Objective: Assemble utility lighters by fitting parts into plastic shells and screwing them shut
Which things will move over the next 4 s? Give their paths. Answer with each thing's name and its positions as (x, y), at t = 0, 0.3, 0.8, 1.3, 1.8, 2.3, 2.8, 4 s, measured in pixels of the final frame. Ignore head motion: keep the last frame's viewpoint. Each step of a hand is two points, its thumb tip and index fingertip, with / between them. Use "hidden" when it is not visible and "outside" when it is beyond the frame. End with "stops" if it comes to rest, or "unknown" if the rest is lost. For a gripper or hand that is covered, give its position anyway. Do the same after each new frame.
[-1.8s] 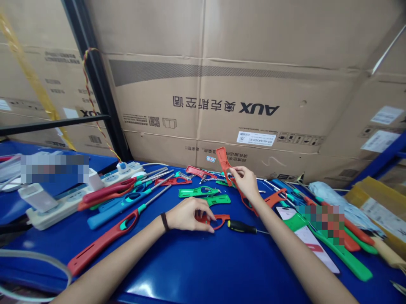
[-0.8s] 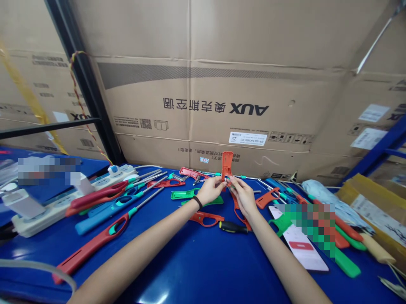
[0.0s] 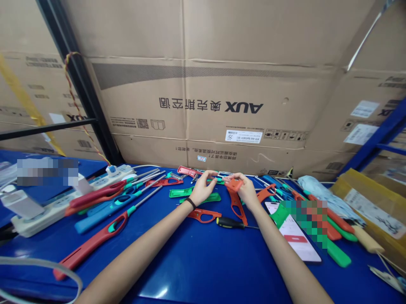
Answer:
orange lighter shell half: (233, 185) (244, 185) (231, 196) (234, 195) (234, 199) (232, 201) (220, 193) (195, 237)
left hand: (217, 180)/(221, 176) (226, 180)/(226, 183) (222, 178)/(223, 177) (224, 182)/(224, 178) (227, 183)/(227, 180) (223, 182)/(228, 181) (214, 177)/(213, 167) (182, 202)/(188, 210)
right hand: (226, 183)/(231, 179) (230, 182)/(233, 179) (228, 190)/(227, 188) (230, 186)/(228, 187) (230, 187)/(227, 190) (227, 189)/(223, 192) (224, 183)/(222, 177) (246, 189)/(236, 182)

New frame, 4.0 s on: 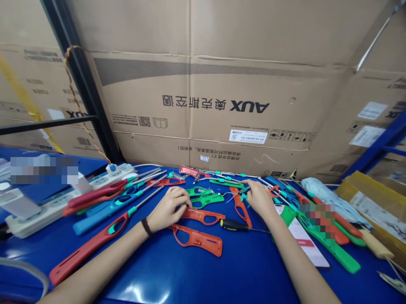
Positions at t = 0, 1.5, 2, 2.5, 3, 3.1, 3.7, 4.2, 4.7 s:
orange lighter shell half: (199, 241) (199, 241) (195, 263) (202, 247) (202, 239) stops
second orange lighter shell half: (202, 216) (202, 220) (199, 208) stops
metal lighter nozzle with teal collar and wires: hidden (239, 239) (250, 227) (250, 227) (242, 234) (243, 237) (243, 245) (241, 240) (244, 241)
left hand: (184, 204)/(191, 211) (184, 222)/(193, 226) (190, 252)/(205, 254) (195, 264)/(205, 237) (193, 252)/(202, 236) (193, 253)/(203, 237) (195, 250)/(202, 235) stops
right hand: (250, 191)/(240, 184) (222, 236)/(221, 245) (232, 219)/(233, 227) (233, 221)/(234, 230) (224, 228)/(224, 234) (225, 228)/(225, 235) (226, 236)/(223, 237) (225, 238)/(220, 243) (224, 244)/(219, 240)

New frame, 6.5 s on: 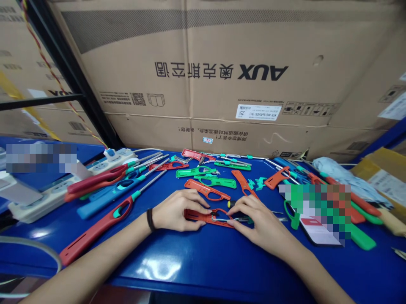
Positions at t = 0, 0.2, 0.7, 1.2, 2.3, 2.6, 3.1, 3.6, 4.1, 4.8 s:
metal lighter nozzle with teal collar and wires: (251, 220) (253, 220) (248, 221) (248, 220) (251, 226) stops
left hand: (204, 224)/(215, 215) (205, 224)/(215, 215) (206, 225)/(213, 216) (203, 224)/(212, 216) (204, 225)/(211, 217) (207, 227)/(213, 218) (210, 229)/(214, 226) stops
right hand: (232, 220)/(230, 219) (226, 219)/(225, 223) (235, 224)/(230, 222) (236, 219)/(234, 222) (239, 225)/(232, 227) (233, 226)/(225, 227) (232, 229)/(219, 229) (230, 230)/(219, 229) (228, 229)/(218, 231) (230, 230)/(216, 235)

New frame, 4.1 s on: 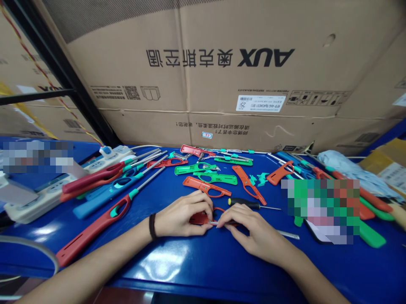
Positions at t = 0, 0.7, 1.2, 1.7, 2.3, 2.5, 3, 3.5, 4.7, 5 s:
orange lighter shell half: (203, 219) (204, 219) (209, 217) (208, 211) stops
metal lighter nozzle with teal collar and wires: (250, 228) (250, 227) (253, 223) (251, 218) (251, 217) (250, 216) (250, 217) (248, 216) stops
left hand: (211, 228)/(212, 225) (212, 228)/(212, 226) (208, 223)/(210, 222) (205, 218)/(207, 218) (206, 216)/(209, 214) (220, 215)/(224, 213) (227, 215)/(228, 215) (228, 216)/(228, 216) (224, 218)/(225, 217) (224, 219)/(224, 216)
right hand: (229, 227)/(218, 230) (230, 228)/(216, 233) (242, 218)/(233, 218) (241, 215)/(233, 211) (242, 216)/(239, 216) (240, 217)/(237, 216) (239, 216)/(237, 215) (238, 217)/(233, 217) (237, 217)/(229, 218) (241, 219)/(230, 218)

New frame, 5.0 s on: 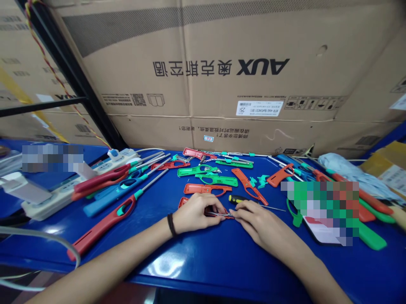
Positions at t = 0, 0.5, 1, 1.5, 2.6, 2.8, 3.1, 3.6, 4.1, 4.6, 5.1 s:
orange lighter shell half: (207, 211) (206, 212) (202, 209) (197, 206) stops
metal lighter nozzle with teal collar and wires: (246, 218) (244, 219) (259, 221) (278, 224) stops
clear lighter fuel tank: hidden hidden hidden hidden (190, 153) (190, 153) (186, 154) (175, 154) (190, 169) (189, 193) (190, 196)
left hand: (224, 219)/(224, 216) (224, 219)/(225, 217) (197, 194)/(203, 198) (182, 180)/(188, 185) (174, 160)/(180, 157) (179, 162)/(182, 157) (180, 163)/(182, 159) (177, 155)/(176, 155) (194, 170)/(198, 172) (194, 198)/(199, 194) (198, 201)/(203, 199)
right hand: (241, 220)/(230, 218) (235, 223)/(230, 219) (219, 221)/(220, 210) (208, 211)/(208, 212) (211, 212)/(209, 213) (211, 212)/(210, 212) (211, 211)/(210, 211) (212, 211)/(210, 210) (214, 213)/(210, 211) (213, 207)/(211, 209) (213, 207)/(211, 209)

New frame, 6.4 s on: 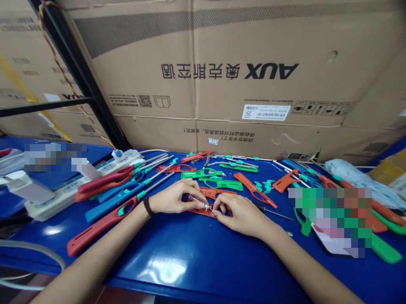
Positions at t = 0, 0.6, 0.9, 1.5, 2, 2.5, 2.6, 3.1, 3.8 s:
right hand: (218, 213)/(216, 213) (216, 209)/(216, 211) (217, 208)/(217, 210) (217, 207)/(218, 211) (217, 207)/(216, 210) (216, 207)/(218, 209) (216, 207)/(218, 210) (217, 204)/(217, 210) (218, 203)/(217, 209)

